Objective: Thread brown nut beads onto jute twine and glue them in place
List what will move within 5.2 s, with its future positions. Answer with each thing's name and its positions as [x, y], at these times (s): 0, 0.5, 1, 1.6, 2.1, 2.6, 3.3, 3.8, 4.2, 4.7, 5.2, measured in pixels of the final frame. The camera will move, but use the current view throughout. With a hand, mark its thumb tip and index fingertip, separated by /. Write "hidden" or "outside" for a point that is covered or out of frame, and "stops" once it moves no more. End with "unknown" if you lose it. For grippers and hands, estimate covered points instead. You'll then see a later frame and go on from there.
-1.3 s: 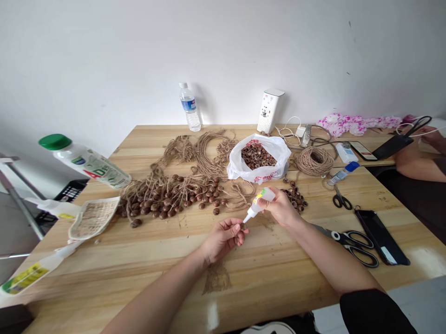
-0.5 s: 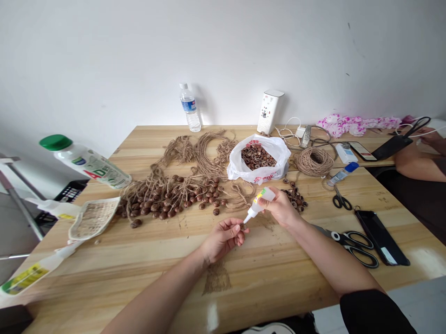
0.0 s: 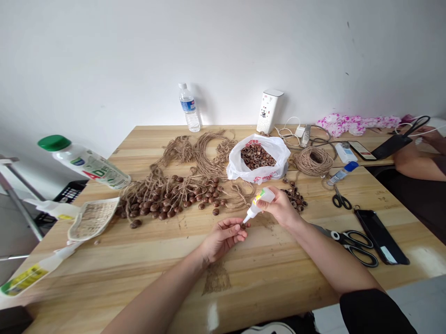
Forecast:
right hand: [254, 202]/[260, 198] [254, 204]/[260, 199] [255, 206]/[260, 199] [254, 208]/[260, 200] [253, 211]/[259, 202] stops

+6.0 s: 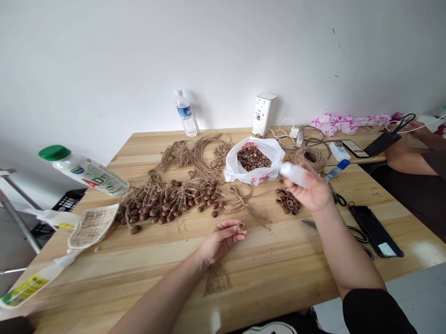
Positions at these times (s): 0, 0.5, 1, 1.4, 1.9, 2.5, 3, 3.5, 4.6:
small white glue bottle: [295, 174] [329, 185] [313, 192] stops
brown nut shell half: [241, 227] [244, 239] [243, 237] [243, 236] [240, 224] [242, 225] [239, 221] stops
left hand: [239, 229]/[241, 223] [241, 238]/[246, 234] [241, 236]/[246, 232] [241, 234]/[246, 231] [236, 226]/[239, 220] [239, 226]/[240, 220] [236, 224]/[238, 218] [235, 222]/[238, 218] [235, 218]/[238, 218]
right hand: [301, 172]/[292, 169] [320, 185]/[325, 178] unknown

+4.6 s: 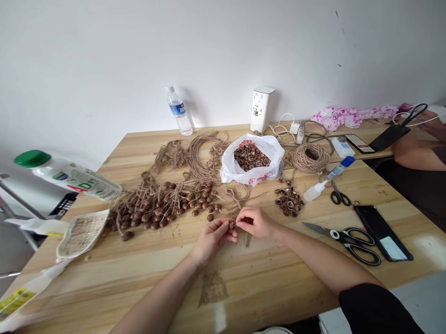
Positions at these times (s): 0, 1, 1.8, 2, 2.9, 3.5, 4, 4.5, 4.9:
right hand: [238, 223]/[237, 225] [238, 225]/[238, 226] [237, 225]/[237, 225] [237, 225]/[237, 225] [236, 225]/[238, 223] [242, 233]/[243, 233] [284, 198]/[279, 195] [279, 192]/[274, 186] [284, 193]/[278, 187]

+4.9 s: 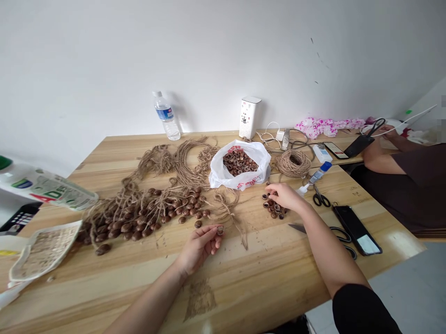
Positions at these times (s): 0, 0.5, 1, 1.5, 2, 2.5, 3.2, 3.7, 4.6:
brown nut shell half: hidden [276, 200] [274, 200] [229, 233] [227, 236] [225, 237] [222, 234] stops
right hand: [271, 196]/[265, 191] [278, 203]/[274, 201] [279, 202]/[275, 202] [229, 236]/[224, 232] [230, 240]/[223, 240] [226, 243]/[224, 237] [224, 233]/[220, 234] [222, 233]/[217, 229] [222, 237]/[225, 233]

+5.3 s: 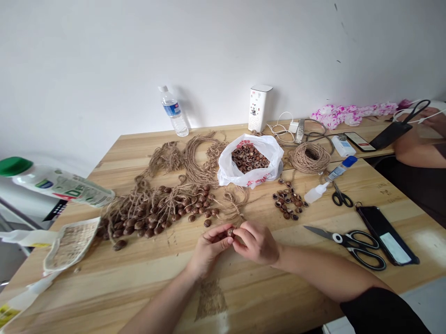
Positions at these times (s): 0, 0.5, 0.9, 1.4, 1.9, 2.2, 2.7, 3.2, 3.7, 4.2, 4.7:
left hand: [232, 240]/[230, 226] [232, 240]/[229, 227] [228, 236]/[229, 226] [230, 237]/[229, 228] [230, 237]/[228, 228] [230, 238]/[228, 228] [232, 239]/[230, 227] [230, 239]/[231, 226] [232, 240]/[232, 230] [230, 235]/[233, 228] [225, 229]/[231, 228]

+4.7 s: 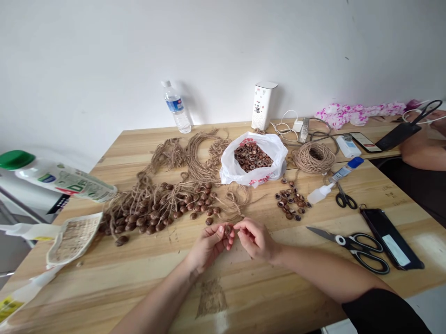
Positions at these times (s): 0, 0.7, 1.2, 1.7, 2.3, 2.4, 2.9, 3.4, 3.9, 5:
right hand: [240, 235]/[235, 232] [244, 225]/[239, 229] [243, 225]/[238, 229] stops

